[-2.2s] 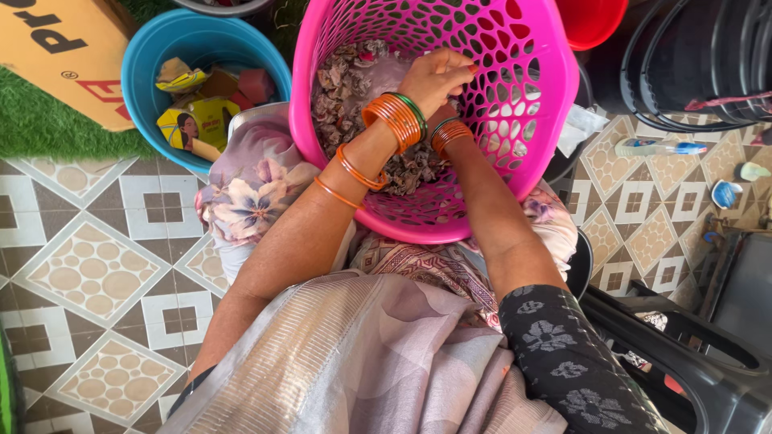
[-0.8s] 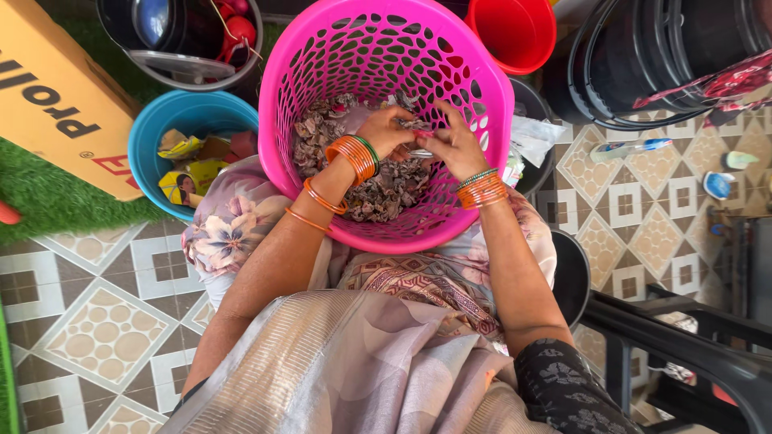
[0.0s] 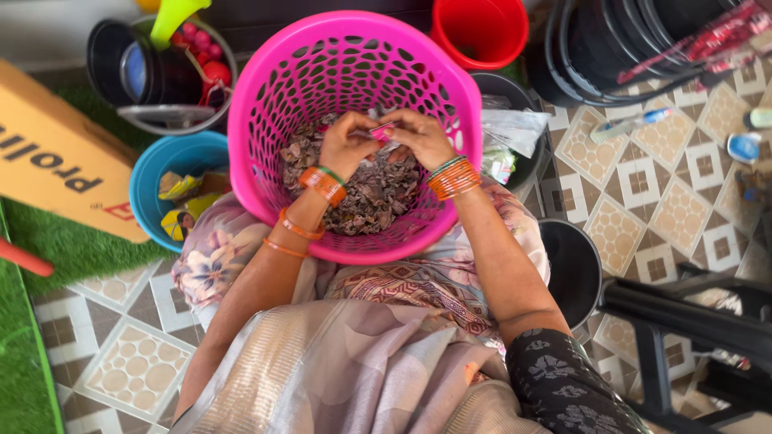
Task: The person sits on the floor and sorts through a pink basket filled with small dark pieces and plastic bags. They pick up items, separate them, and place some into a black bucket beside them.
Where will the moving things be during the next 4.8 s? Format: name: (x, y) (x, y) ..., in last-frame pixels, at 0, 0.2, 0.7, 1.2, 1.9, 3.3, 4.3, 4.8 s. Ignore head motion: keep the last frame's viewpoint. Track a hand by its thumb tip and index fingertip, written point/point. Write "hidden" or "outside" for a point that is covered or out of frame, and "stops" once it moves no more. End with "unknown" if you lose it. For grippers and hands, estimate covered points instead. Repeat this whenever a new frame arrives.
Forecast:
small pink wrapper: (382, 133) (394, 139) (533, 137) (497, 149) hidden hidden hidden hidden
clear rectangular plastic pouch: hidden hidden hidden hidden hidden (368, 117) (406, 119) (393, 104)
left hand: (380, 142)/(373, 127) (391, 144)/(385, 127) (516, 149)/(510, 124) (475, 146)/(475, 133) (374, 142)/(376, 134) (369, 117)/(363, 109) (388, 127)/(384, 125) (370, 116)/(370, 115)
right hand: (386, 128)/(380, 121) (402, 125)/(395, 124) (541, 134)/(540, 122) (502, 123)/(518, 100) (380, 140)/(376, 125) (386, 163)/(388, 159) (435, 120)/(439, 104) (426, 134)/(435, 85)

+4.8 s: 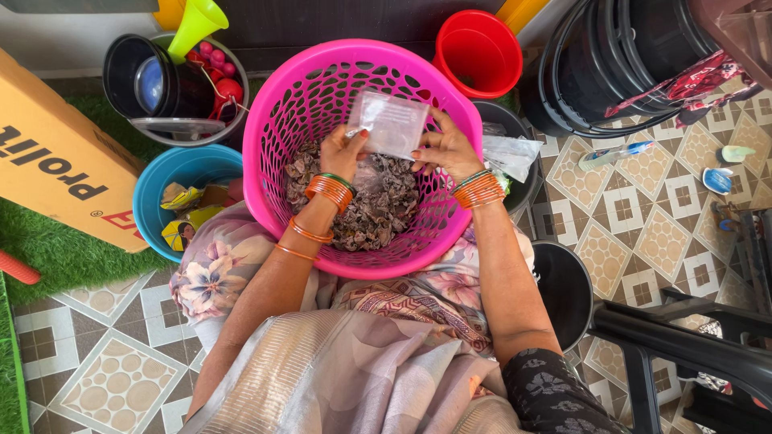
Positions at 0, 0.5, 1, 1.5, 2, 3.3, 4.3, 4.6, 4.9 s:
pink perforated plastic basket: (362, 159) (362, 159) (362, 159) (350, 164) (349, 154) stops
clear rectangular plastic pouch: (388, 124) (426, 130) (491, 161) (482, 156) (483, 146) (481, 155) stops
left hand: (366, 134)/(366, 133) (399, 161)/(401, 167) (473, 183)/(466, 157) (434, 257)/(424, 230) (414, 260)/(425, 226) (416, 249)/(415, 223) (333, 187)/(330, 163) (365, 175)/(368, 162) (371, 172)/(372, 168)
right hand: (418, 153)/(427, 109) (461, 136)/(460, 123) (525, 149)/(550, 137) (474, 164)/(491, 129) (439, 188)/(450, 152) (371, 138)/(368, 111) (361, 189)/(347, 178) (382, 183)/(372, 159) (375, 182)/(368, 144)

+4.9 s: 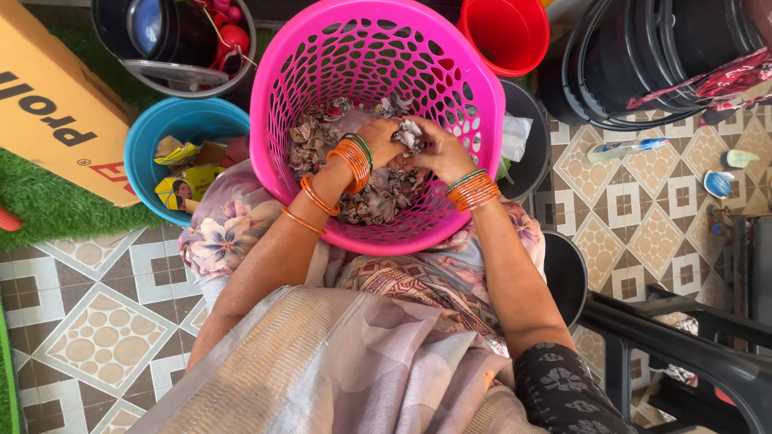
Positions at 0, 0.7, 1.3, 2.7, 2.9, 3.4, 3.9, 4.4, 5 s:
small crumpled paper scrap: (409, 134) (406, 126) (434, 109) hidden hidden hidden hidden hidden hidden
left hand: (403, 146)/(403, 143) (407, 144)/(397, 143) (430, 113)/(425, 115) (537, 262)/(542, 247) (522, 235)/(531, 227) (409, 162)/(406, 157) (389, 171)/(385, 156) (387, 174)/(382, 158) (394, 171)/(407, 137)
right hand: (409, 158)/(405, 116) (412, 128)/(409, 122) (437, 108)/(430, 103) (592, 261)/(577, 240) (566, 241)/(552, 219) (401, 151)/(397, 144) (401, 188)/(398, 187) (399, 195)/(399, 190) (430, 166)/(420, 153)

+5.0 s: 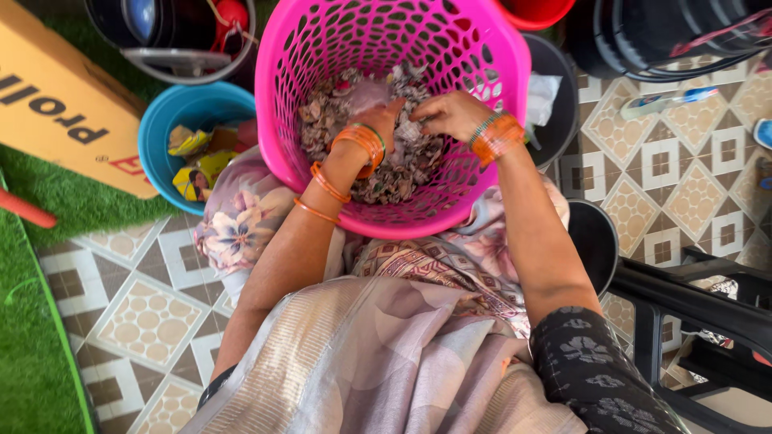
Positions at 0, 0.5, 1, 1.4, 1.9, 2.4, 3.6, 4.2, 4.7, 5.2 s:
crumpled grey-white paper wad: (408, 128) (425, 114) (423, 103) (428, 105) (427, 99) (422, 101) (426, 104) (422, 85) (578, 153) (565, 258)
left hand: (387, 140)/(399, 101) (418, 128)/(423, 97) (420, 112)/(422, 89) (417, 105)/(416, 97) (399, 83)/(413, 78) (423, 95)/(428, 82) (421, 105)/(427, 92) (422, 97)/(429, 73) (582, 173)/(622, 137) (542, 272)/(570, 248)
right hand: (424, 132)/(412, 118) (431, 136)/(422, 98) (441, 106)/(428, 92) (434, 119)/(424, 90) (447, 91)/(432, 96) (426, 111)/(411, 107) (430, 105)/(420, 91) (428, 84)/(418, 76) (586, 139)/(545, 123) (607, 265)/(599, 247)

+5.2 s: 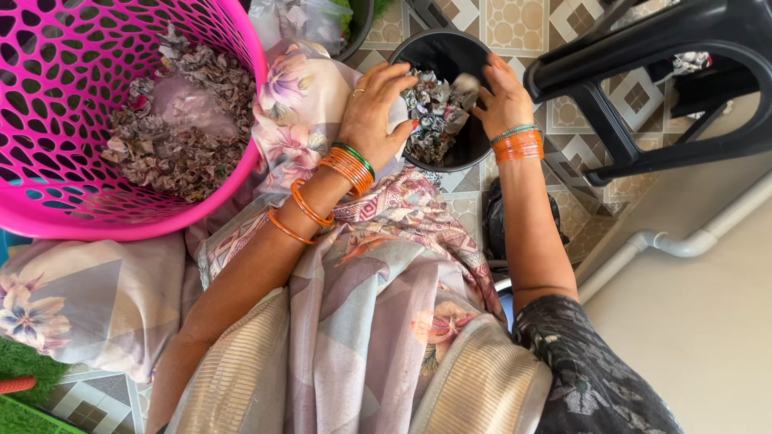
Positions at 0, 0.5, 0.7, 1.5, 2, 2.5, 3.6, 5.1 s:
small crumpled printed paper ball: hidden hidden hidden hidden hidden (207, 42) (178, 38) (475, 71)
left hand: (409, 122)/(411, 78) (327, 89)/(327, 54) (202, 78)/(196, 53) (178, 91)/(167, 78) (180, 95)/(176, 90) (201, 53)/(201, 49) (192, 53)/(174, 42) (437, 90)/(437, 67)
right hand: (499, 68)/(493, 54) (408, 25)/(387, 16) (300, 20)/(281, 11) (248, 103)/(238, 87) (233, 75)/(238, 68) (212, 57)/(199, 41) (181, 37)/(171, 25) (509, 48)/(498, 46)

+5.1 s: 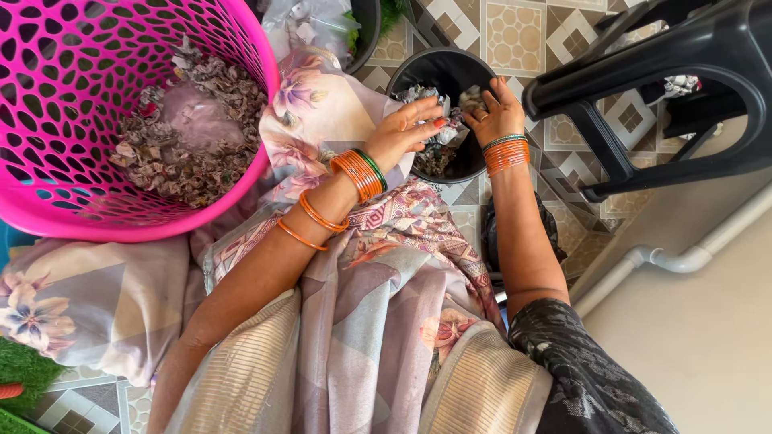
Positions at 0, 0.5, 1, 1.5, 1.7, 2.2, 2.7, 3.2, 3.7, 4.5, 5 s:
thin translucent pinkish plastic bag: (199, 116) (199, 116) (199, 116) (234, 118) (244, 119) (265, 121) (157, 59) (147, 65) (137, 73) (126, 92) (126, 92)
crumpled white tissue and printed paper bunch: hidden hidden hidden hidden hidden hidden (202, 43) (193, 39) (164, 21) (183, 12) outside
left hand: (435, 121)/(435, 99) (407, 86)/(434, 89) (102, 37)/(120, 13) (75, 31)/(85, 12) (69, 30)/(81, 8) (81, 32)/(92, 13) (82, 38)/(94, 23) (112, 66)/(80, 55) (131, 71)/(100, 54) (170, 67)/(175, 56) (229, 3)/outside
right hand: (504, 80)/(493, 78) (486, 54)/(468, 40) (273, 29)/(254, 30) (233, 120)/(232, 116) (262, 130)/(262, 125) (240, 94)/(237, 88) (198, 13)/(186, 1) (197, 13)/outside outside (177, 8)/outside outside

